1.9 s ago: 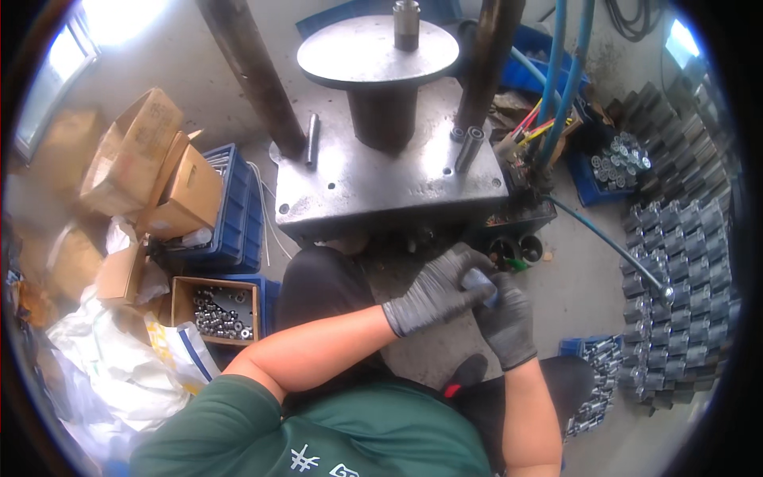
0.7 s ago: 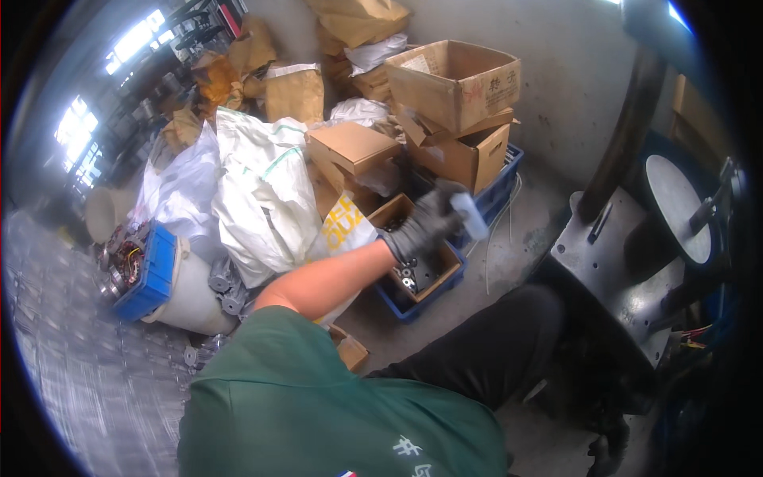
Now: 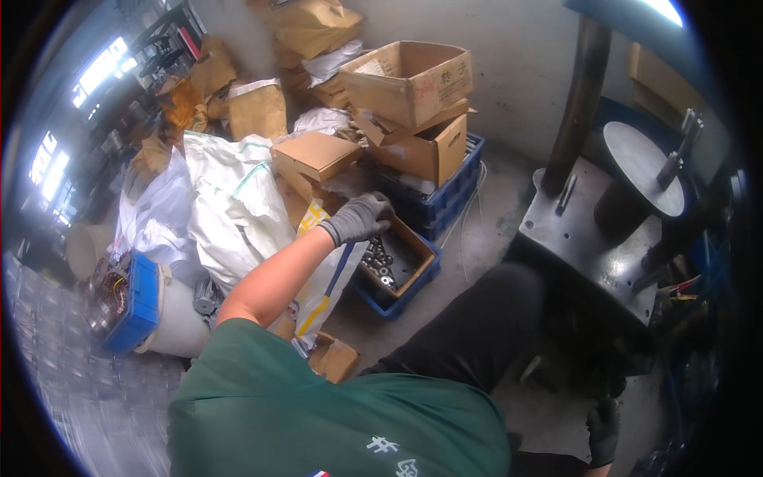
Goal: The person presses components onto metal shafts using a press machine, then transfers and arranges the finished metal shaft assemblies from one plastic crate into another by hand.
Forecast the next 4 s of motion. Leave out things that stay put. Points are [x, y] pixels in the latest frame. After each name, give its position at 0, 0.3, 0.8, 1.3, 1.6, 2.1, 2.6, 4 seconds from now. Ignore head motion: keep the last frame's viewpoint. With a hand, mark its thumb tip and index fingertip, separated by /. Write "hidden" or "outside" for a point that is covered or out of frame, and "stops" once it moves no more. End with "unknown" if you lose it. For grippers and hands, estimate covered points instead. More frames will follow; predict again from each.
left hand: [387, 224]/[389, 213] [542, 342]/[566, 330] [587, 464]/[610, 443] [585, 462]/[607, 442] [535, 453]/[559, 435] outside/[611, 464] [656, 432]/[669, 414] unknown
right hand: [594, 411]/[599, 399] [590, 400]/[595, 384] [594, 420]/[603, 407] [593, 412]/[600, 401] [590, 405]/[597, 396] [593, 415]/[602, 401] [588, 416]/[595, 406] [586, 417]/[592, 406]

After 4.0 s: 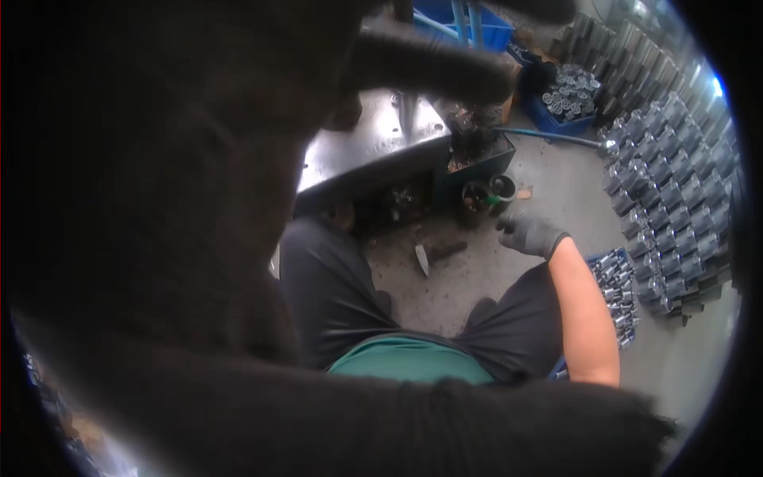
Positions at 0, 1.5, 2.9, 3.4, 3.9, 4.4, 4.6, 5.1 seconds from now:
metal rotor shaft assembly: outside outside outside outside outside outside outside [372, 133]
blue press lever with metal knob: [554, 136] [554, 136] [554, 136] [535, 92] [534, 82] [537, 76] [544, 82] [552, 119]
left hand: [489, 346]/[588, 171] outside [413, 208]/[413, 189] [424, 194]/[426, 171] [330, 9]/outside outside outside [400, 152]/[392, 136]
right hand: [505, 236]/[499, 224] [489, 248]/[488, 240] [587, 188]/[588, 179] [570, 53]/[567, 32] [544, 18]/[558, 18] [539, 30]/[557, 26] [545, 30]/[564, 32] [569, 144]/[578, 139]

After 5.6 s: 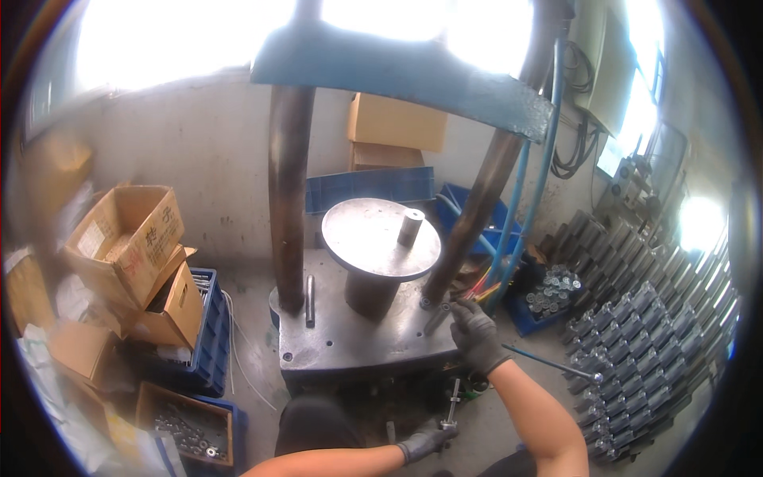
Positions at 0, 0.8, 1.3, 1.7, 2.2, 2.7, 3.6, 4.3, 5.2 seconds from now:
metal rotor shaft assembly: [449, 420] [452, 421] [449, 414] [446, 408] [380, 218] [379, 165] [400, 163] [402, 172] [409, 171]
blue press lever with metal knob: [554, 364] [554, 364] [554, 364] [554, 364] [571, 362] [593, 330] [581, 354] [571, 355] [535, 378]
small metal bearing: [427, 304] [446, 251] [416, 214] [415, 213] [415, 213] [415, 213] hidden hidden hidden
left hand: [459, 428]/[454, 430] [459, 432]/[451, 437] [457, 418]/[452, 428] [455, 418]/[450, 419] [407, 228]/[381, 196] [399, 161]/[385, 149] [416, 181]/[406, 161] [417, 188]/[408, 171] [423, 186]/[409, 169]
right hand: [453, 325]/[452, 311] [447, 258]/[448, 252] [423, 221]/[424, 209] [513, 329]/[518, 322] [548, 373]/[550, 362] [571, 266]/[586, 257] [561, 340]/[568, 325] [544, 368]/[547, 352] [537, 422]/[542, 423]

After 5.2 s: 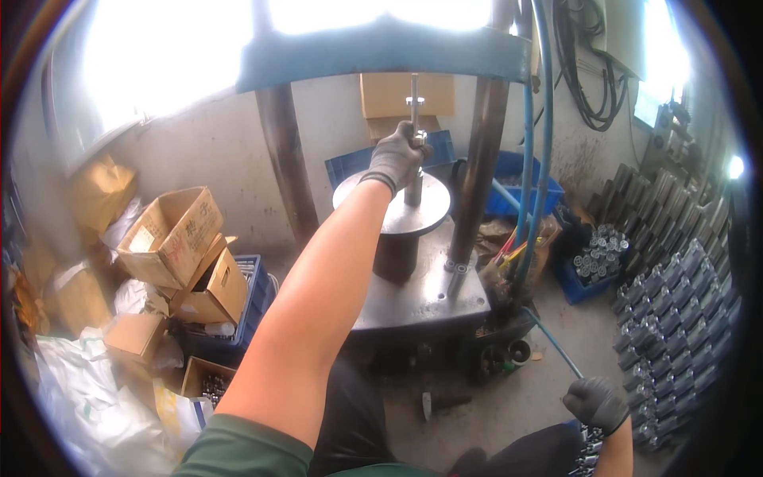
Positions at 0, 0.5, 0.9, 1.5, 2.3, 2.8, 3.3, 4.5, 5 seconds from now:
blue press lever with metal knob: [557, 346] [558, 338] [560, 339] [571, 301] [558, 345] [560, 335] stops
right hand: [567, 400]/[574, 402] [584, 382]/[579, 373] [581, 394]/[575, 389] [608, 253]/[610, 246] [567, 405]/[565, 400] [581, 382]/[574, 376] stops

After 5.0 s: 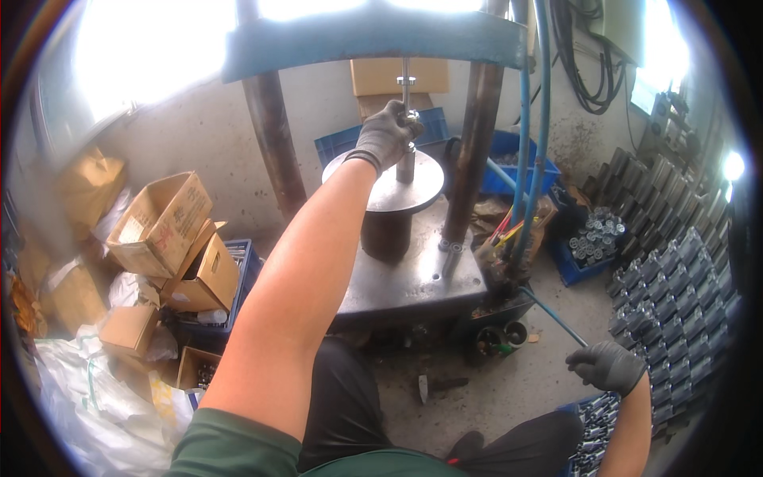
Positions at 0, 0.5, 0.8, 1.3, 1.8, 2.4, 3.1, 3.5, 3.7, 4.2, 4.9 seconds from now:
metal rotor shaft assembly: [408, 117] [407, 117] [403, 119] [416, 133] [438, 366] [450, 384] [447, 373] [447, 380] [427, 369] [430, 371] [542, 385]
blue press lever with metal knob: [557, 318] [568, 257] [571, 247] [575, 242] [586, 312] [592, 316] stops
left hand: [421, 124]/[406, 115] [420, 126]/[404, 115] [417, 135]/[403, 115] [424, 146]/[429, 105] [457, 387]/[460, 369] [451, 379]/[469, 369] [458, 373]/[463, 348] [464, 386]/[469, 358] [452, 378]/[453, 353] [439, 369]/[445, 352] [465, 406]/[486, 408]
right hand: [581, 369]/[572, 363] [608, 169]/[611, 175] [593, 151]/[599, 160] [587, 168]/[593, 178] [625, 298]/[617, 294] [486, 355]/[456, 367] [468, 369]/[459, 364] [463, 382]/[456, 374] [429, 379]/[429, 365] [462, 366]/[450, 372] [565, 400]/[550, 384]

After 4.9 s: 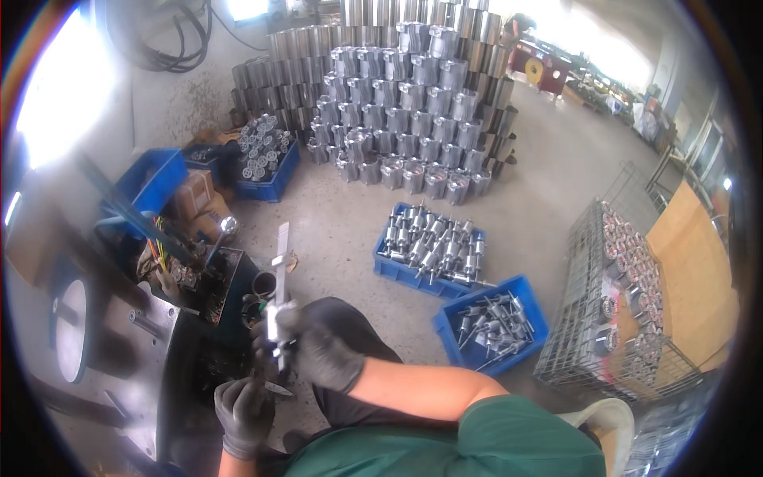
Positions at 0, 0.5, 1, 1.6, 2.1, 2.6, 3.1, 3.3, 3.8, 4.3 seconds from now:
metal rotor shaft assembly: [280, 312] [467, 296] [490, 263] [473, 260] [484, 258] [468, 264] [471, 251] [463, 251] [473, 261] [473, 261]
left hand: [259, 393]/[256, 385] [263, 396]/[257, 385] [268, 409]/[262, 396] [275, 406]/[271, 393] [277, 408]/[272, 394] [274, 410]/[269, 395] [278, 411]/[273, 398] [273, 413]/[269, 399] [276, 409]/[271, 397] [277, 407]/[273, 395]
right hand: [280, 316]/[266, 314] [465, 284]/[463, 290] [478, 261]/[465, 254] [468, 253]/[478, 245] [471, 254]/[483, 241] [466, 261]/[480, 257] [461, 254]/[481, 248] [454, 258]/[474, 253] [491, 284]/[494, 285] [481, 284]/[486, 287]

